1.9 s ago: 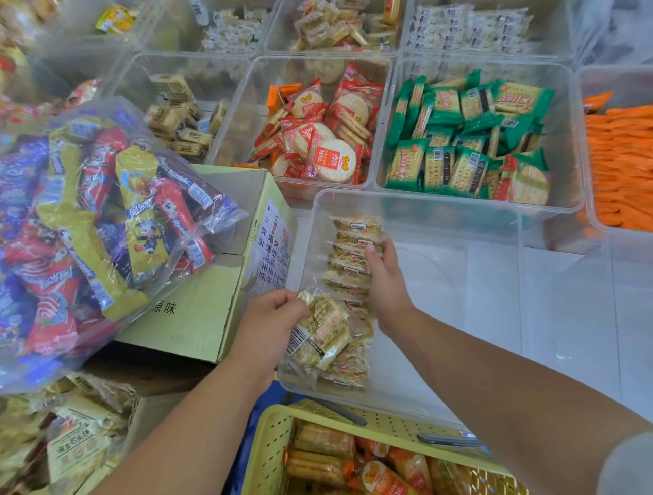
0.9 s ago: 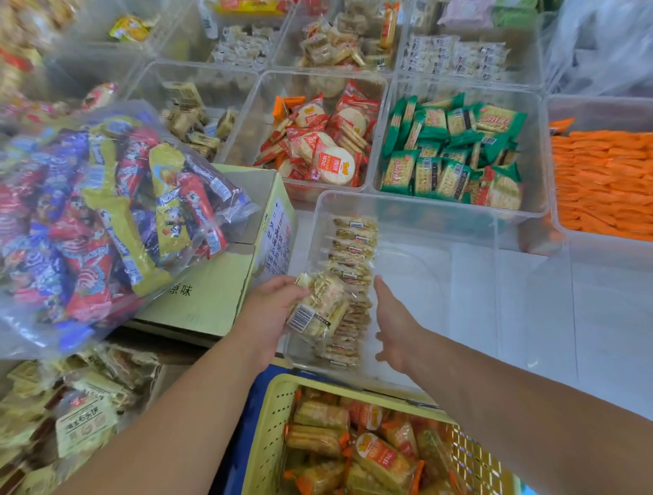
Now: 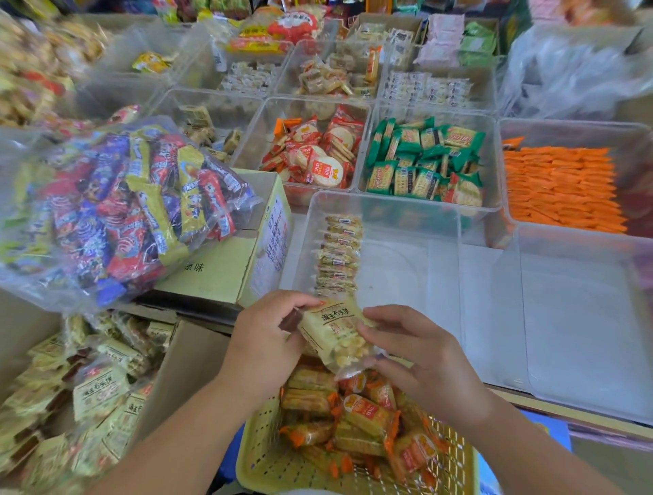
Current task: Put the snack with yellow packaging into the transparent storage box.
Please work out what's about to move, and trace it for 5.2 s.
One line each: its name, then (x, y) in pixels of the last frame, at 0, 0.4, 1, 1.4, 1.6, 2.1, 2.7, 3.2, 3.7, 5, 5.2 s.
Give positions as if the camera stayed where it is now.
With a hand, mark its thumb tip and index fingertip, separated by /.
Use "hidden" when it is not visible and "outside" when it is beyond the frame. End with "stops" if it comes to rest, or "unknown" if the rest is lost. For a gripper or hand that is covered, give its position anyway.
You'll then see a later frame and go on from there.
yellow cracker packet: (338, 333) (357, 303) (389, 312) (374, 328) (367, 327) (364, 329) hidden hidden hidden hidden hidden
yellow cracker packet: hidden hidden hidden hidden hidden hidden hidden hidden hidden (11, 405) outside
yellow cracker packet: hidden hidden hidden hidden hidden hidden hidden hidden hidden (10, 443) outside
yellow cracker packet: hidden hidden hidden hidden hidden hidden hidden hidden hidden (9, 426) outside
left hand: (309, 329)/(327, 298) (329, 309)/(331, 289) (373, 328)/(365, 289) (337, 322)/(289, 275) (336, 323)/(289, 276) (326, 318)/(295, 282) (80, 445)/(68, 417) outside outside/(39, 390) outside/(13, 420) outside
right hand: (366, 352)/(357, 321) (395, 313)/(381, 304) (391, 321)/(386, 309) (377, 333)/(384, 332) (372, 331)/(363, 323) (369, 329)/(367, 321) (138, 417)/(156, 393) (59, 472)/(113, 447) (47, 479)/(119, 442) (63, 474)/(116, 445) (48, 476)/(112, 439)

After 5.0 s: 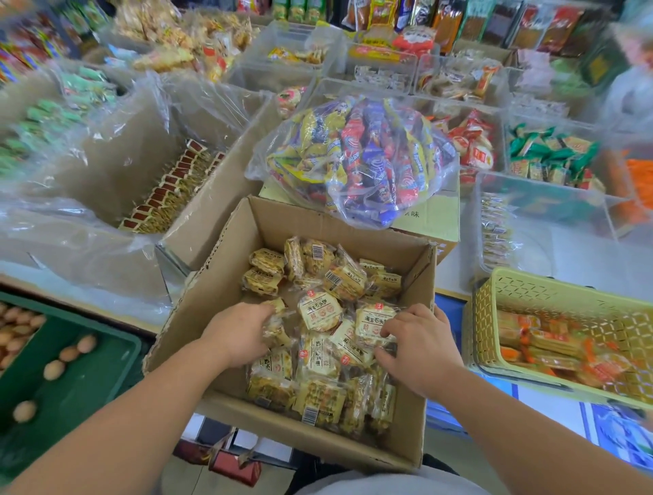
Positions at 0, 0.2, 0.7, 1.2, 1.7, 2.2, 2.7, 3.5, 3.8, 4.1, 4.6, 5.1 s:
yellow cracker packet: (273, 305) (284, 297) (459, 259) (573, 247) (615, 237) (562, 249) (527, 279) hidden hidden hidden hidden (545, 280)
yellow cracker packet: (276, 335) (285, 337) (442, 321) (566, 302) (612, 257) (521, 263) (518, 274) (537, 271) (597, 275) (606, 289) (590, 287) (568, 246)
yellow cracker packet: (273, 322) (285, 323) (442, 299) (575, 281) (623, 230) (548, 278) (547, 287) (536, 252) (592, 258) (600, 268) (573, 260) (539, 272)
left hand: (263, 344)/(271, 318) (282, 349)/(293, 301) (443, 342)/(456, 278) (573, 316)/(590, 265) (634, 266)/(628, 227) (551, 263)/(524, 252) (547, 273)/(524, 264) (557, 281)/(535, 243) (601, 274)/(581, 238) (642, 307)/(601, 254) (594, 275)/(567, 253) (549, 269)/(528, 257)
right hand: (373, 344)/(381, 338) (371, 342)/(378, 333) (467, 289)/(456, 263) (554, 256)/(529, 259) (634, 246)/(565, 251) (574, 250)/(567, 250) (536, 273)/(534, 285) (561, 255)/(534, 240) (604, 284)/(594, 238) (604, 284)/(625, 260) (607, 290)/(635, 266) (573, 244)/(573, 236)

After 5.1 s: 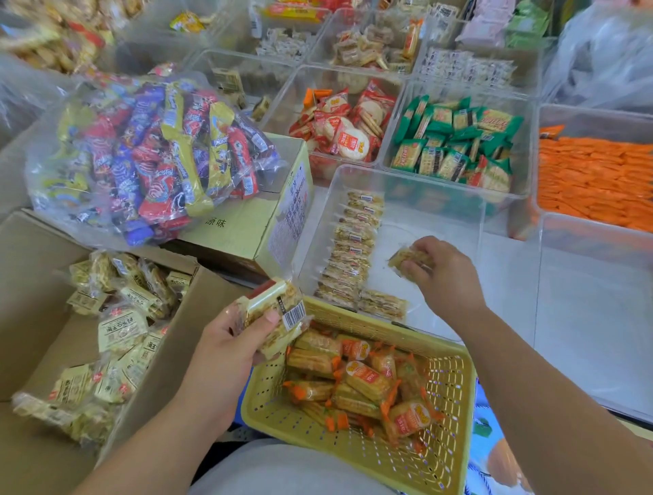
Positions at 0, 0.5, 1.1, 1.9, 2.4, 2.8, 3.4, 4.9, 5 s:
yellow cracker packet: (410, 262) (373, 290) (382, 294) stops
yellow cracker packet: (273, 315) (267, 309) (311, 311) (394, 263) (372, 274) hidden hidden hidden hidden
yellow cracker packet: hidden hidden hidden hidden hidden hidden (32, 439) (22, 431) outside
yellow cracker packet: hidden hidden hidden hidden hidden hidden (39, 391) (57, 396) (57, 381)
left hand: (279, 314)/(277, 293) (274, 315)/(271, 292) (286, 327)/(310, 308) (333, 313)/(296, 264) (329, 315)/(298, 262) (240, 352)/(236, 319) (26, 422)/(55, 359) (56, 401)/(64, 374) (54, 393)/(57, 368)
right hand: (406, 262)/(411, 251) (378, 285)/(375, 277) (355, 306)/(343, 267) (401, 268)/(409, 277) (387, 277)/(389, 282) (315, 265)/(326, 255) (65, 407)/(119, 385) (61, 425)/(59, 404) (50, 417)/(20, 397)

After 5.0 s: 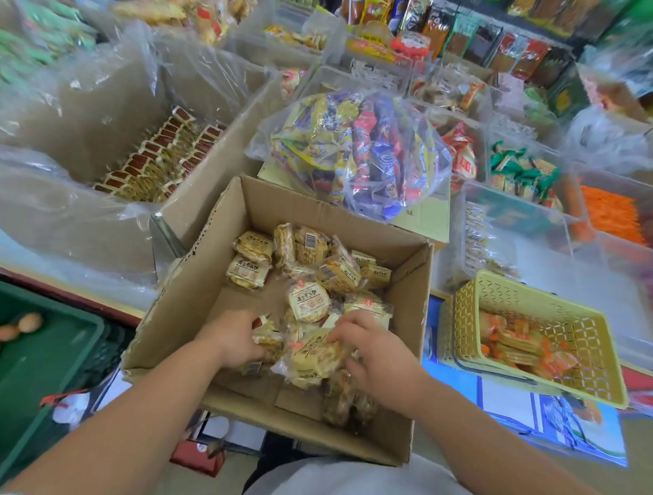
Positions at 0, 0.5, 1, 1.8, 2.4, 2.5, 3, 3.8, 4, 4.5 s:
yellow cracker packet: (314, 356) (438, 317) (565, 322) (585, 278) (566, 238) (557, 232) (503, 263) (519, 258) stops
yellow cracker packet: (263, 344) (348, 302) (492, 323) (605, 253) (559, 233) (553, 234) (541, 240) (574, 259) (582, 261) (593, 266)
yellow cracker packet: hidden (315, 281) (424, 265) (561, 244) (526, 247) (522, 249) (511, 256) (523, 242) (509, 258) (519, 262)
left hand: (270, 353)/(255, 333) (357, 300)/(325, 280) (506, 317)/(447, 306) (602, 266)/(570, 247) (544, 236)/(528, 227) (534, 239)/(525, 228) (527, 244)/(513, 236) (537, 240)/(526, 240) (520, 252)/(518, 249) (554, 258)/(523, 263)
right hand: (348, 357)/(326, 339) (445, 337)/(457, 318) (572, 356)/(536, 304) (575, 271)/(556, 258) (568, 244)/(572, 228) (557, 235)/(553, 222) (498, 257)/(500, 269) (574, 272)/(582, 258) (579, 277)/(595, 262) (604, 274)/(591, 266)

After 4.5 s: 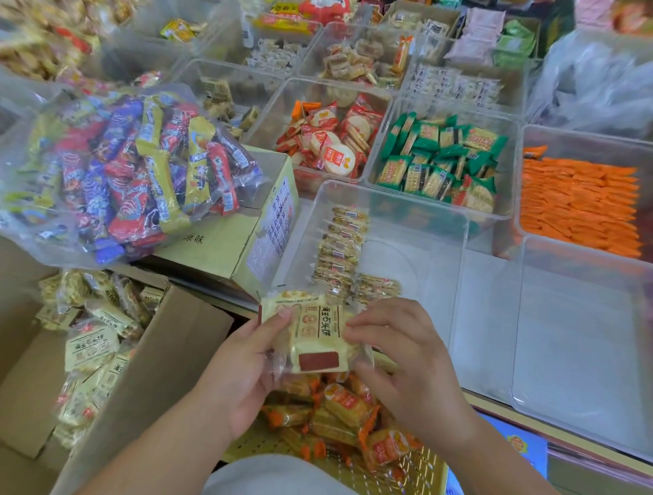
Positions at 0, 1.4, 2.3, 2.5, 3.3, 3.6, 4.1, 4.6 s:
yellow cracker packet: (319, 335) (375, 267) stops
yellow cracker packet: (283, 311) (298, 304) (383, 256) (373, 263) (380, 265) stops
left hand: (299, 312)/(305, 309) (283, 299)/(299, 293) (331, 329)/(281, 275) (330, 325)/(281, 274) (270, 361)/(260, 311) (85, 401)/(86, 376) (56, 366)/(60, 355) (100, 372)/(117, 369)
right hand: (351, 344)/(349, 326) (308, 337)/(312, 284) (394, 251)/(389, 247) (387, 262)/(378, 256) (317, 292)/(315, 274) (92, 420)/(102, 398) (33, 430)/(79, 413) (45, 427)/(81, 429)

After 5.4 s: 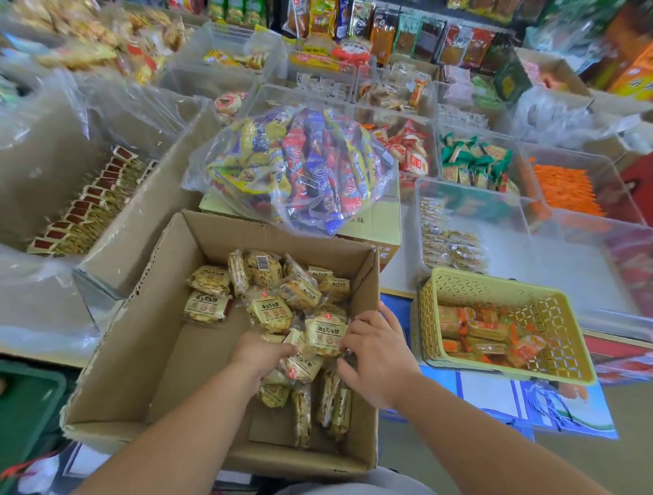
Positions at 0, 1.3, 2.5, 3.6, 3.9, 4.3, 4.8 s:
yellow cracker packet: (298, 359) (488, 306) (508, 205) (479, 217) (490, 214) stops
yellow cracker packet: hidden (484, 337) (453, 254) (460, 247) (496, 231) (511, 232) (507, 203)
yellow cracker packet: hidden (492, 355) (468, 272) (475, 264) (484, 248) (507, 241) (466, 251)
left hand: (298, 350)/(266, 340) (485, 299)/(448, 292) (439, 242)/(438, 247) (452, 234)/(438, 240) (487, 228)/(472, 229) (525, 235)/(499, 231) (457, 255)/(455, 238)
right hand: (336, 356)/(343, 357) (495, 349)/(483, 307) (516, 210)/(510, 204) (474, 222)/(467, 209) (506, 248)/(492, 221) (508, 237)/(502, 219) (523, 194)/(513, 194)

